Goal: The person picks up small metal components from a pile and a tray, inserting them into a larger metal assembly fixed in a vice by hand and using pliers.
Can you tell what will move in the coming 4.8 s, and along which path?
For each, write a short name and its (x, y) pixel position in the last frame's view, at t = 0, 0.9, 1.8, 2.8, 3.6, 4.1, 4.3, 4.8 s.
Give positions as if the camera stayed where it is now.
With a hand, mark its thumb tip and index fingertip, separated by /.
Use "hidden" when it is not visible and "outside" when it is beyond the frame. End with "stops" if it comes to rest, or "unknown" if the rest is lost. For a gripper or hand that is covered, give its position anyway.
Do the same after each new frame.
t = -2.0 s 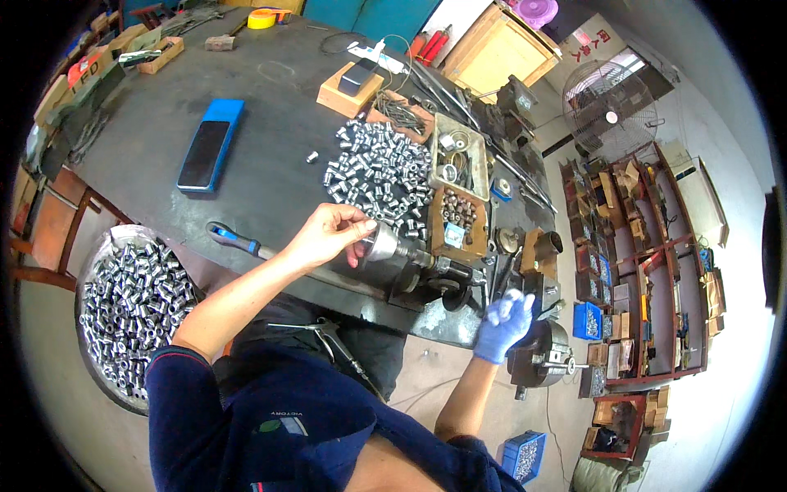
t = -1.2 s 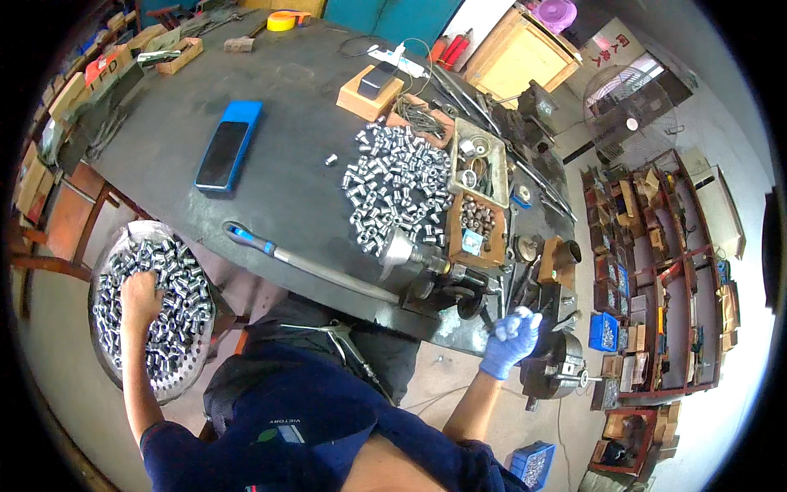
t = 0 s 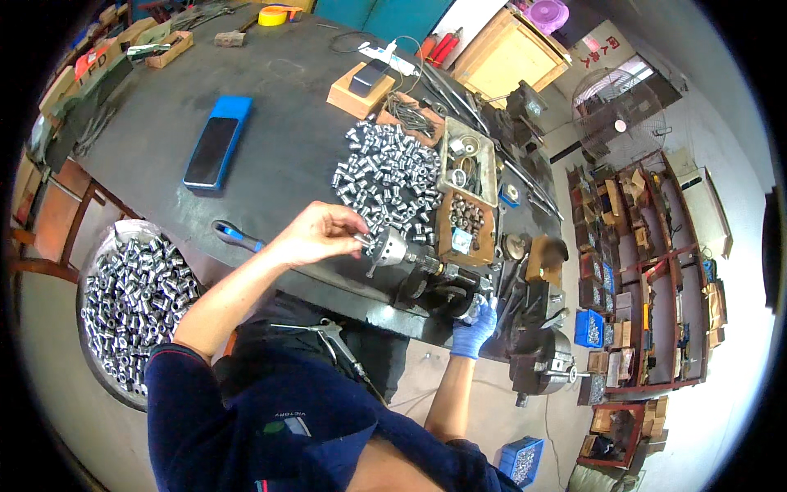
silver rotary chuck: (390, 247) (388, 245) (390, 246) (391, 243) (381, 252) (401, 235) (387, 238) (387, 241)
metal hand crank: (475, 304) (506, 285) (484, 281) (512, 288) (476, 317) (490, 308) (501, 307) (504, 301)
left hand: (359, 243)/(367, 230) (373, 233)/(371, 239) (383, 238)/(378, 237) (381, 226)/(370, 231) (371, 230)/(364, 237) (388, 216)/(380, 223) (377, 220)/(374, 227) (377, 221)/(377, 227)
right hand: (495, 300)/(482, 298) (547, 266)/(529, 266) (503, 259)/(494, 263) (551, 271)/(533, 271) (505, 310)/(488, 314) (518, 301)/(506, 307) (537, 297)/(520, 301) (542, 294)/(528, 294)

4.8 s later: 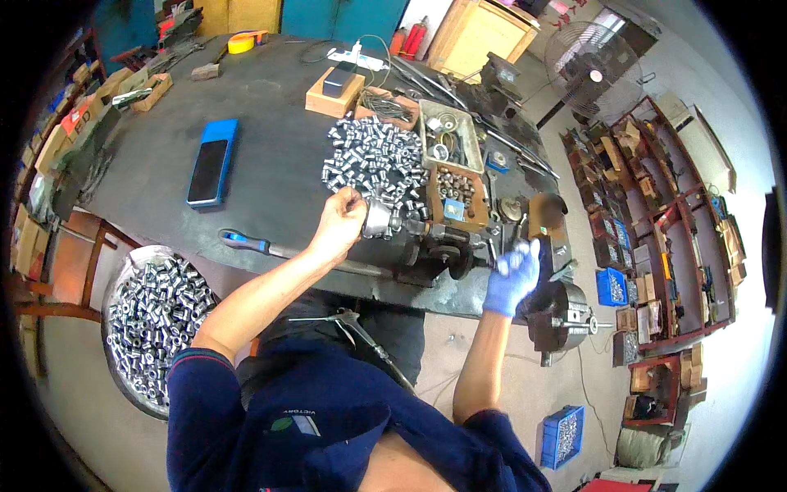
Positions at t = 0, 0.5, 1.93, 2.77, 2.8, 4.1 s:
metal air blow gun: (349, 321) (349, 321) (350, 322) (378, 321) (376, 321) (285, 254)
metal hand crank: (503, 258) (481, 273) (488, 256) stops
small metal sleeve: (357, 210) (353, 212) (288, 265) (293, 310) (293, 311) hidden
left hand: (364, 201)/(365, 207) (360, 203)/(358, 210) (284, 271)/(292, 256) (293, 314)/(290, 300) (294, 315)/(290, 303) (334, 303)/(315, 259)
right hand: (540, 245)/(525, 248) (499, 260)/(491, 268) (353, 335)/(354, 341) (367, 336)/(371, 328) (365, 336)/(369, 328) (272, 280)/(301, 260)

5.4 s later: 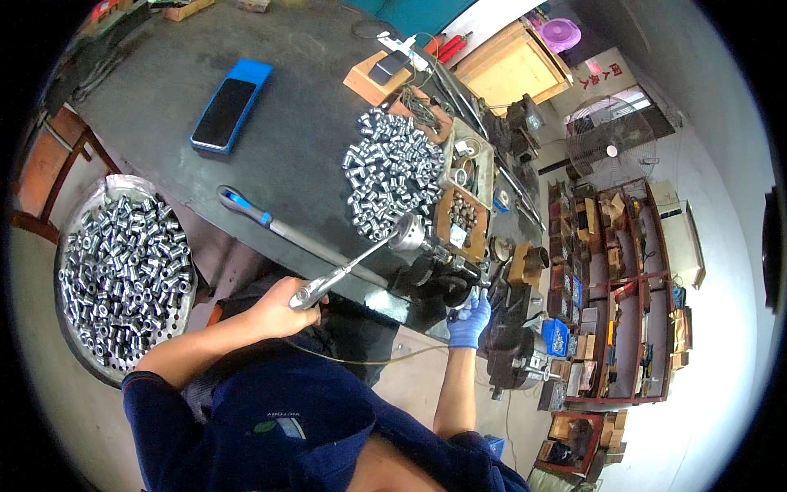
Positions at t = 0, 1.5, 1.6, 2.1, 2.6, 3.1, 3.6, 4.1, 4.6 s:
metal air blow gun: (316, 289) (303, 283) (306, 284) (326, 332) (323, 320) stops
metal hand crank: (471, 296) (484, 295) (484, 295) (484, 295) (484, 295) (484, 295) (481, 279) (473, 305) (486, 268)
left hand: (315, 312)/(323, 307) (308, 310)/(319, 292) (320, 313)/(322, 291) (314, 340)/(315, 320) (367, 213)/(362, 199) (347, 236)/(349, 230) (390, 226)/(394, 220) (392, 230)/(400, 220) (389, 230)/(393, 222)
right hand: (483, 290)/(475, 286) (486, 321)/(483, 316) (427, 328)/(431, 312) (325, 355)/(321, 336) (367, 342)/(366, 329) (441, 330)/(441, 320) (485, 274)/(478, 266) (492, 305)/(479, 301) (509, 254)/(496, 253)

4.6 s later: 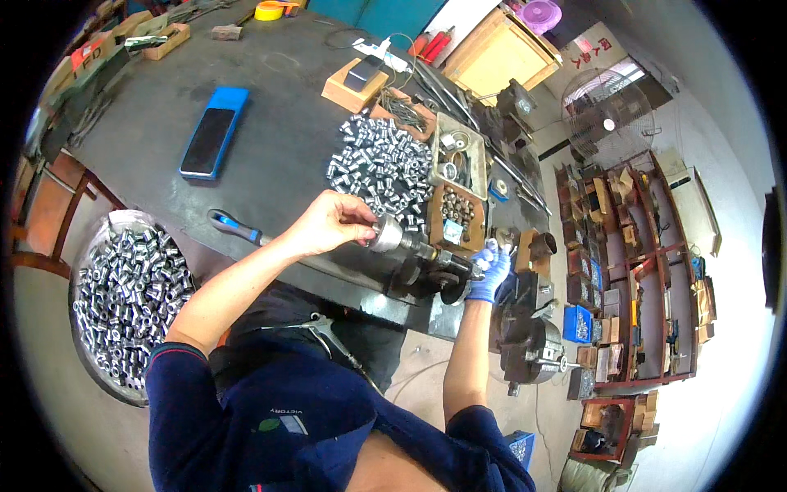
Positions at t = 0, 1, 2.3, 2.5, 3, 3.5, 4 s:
metal hand crank: (483, 261) (468, 293) (468, 293) (469, 293) (470, 295) (498, 283) (472, 282)
small metal sleeve: hidden hidden hidden (343, 223) (375, 227) stops
left hand: (370, 233)/(374, 225) (371, 224)/(373, 225) (338, 239)/(345, 228) (344, 232)/(345, 225) (373, 228)/(377, 224) (367, 235)/(375, 224) (370, 235)/(376, 224)
right hand: (509, 243)/(495, 244) (491, 284)/(475, 280) (483, 283)/(476, 283) (486, 288)/(475, 287) (490, 289)/(479, 290) (536, 271)/(515, 268) (483, 274)/(472, 272)

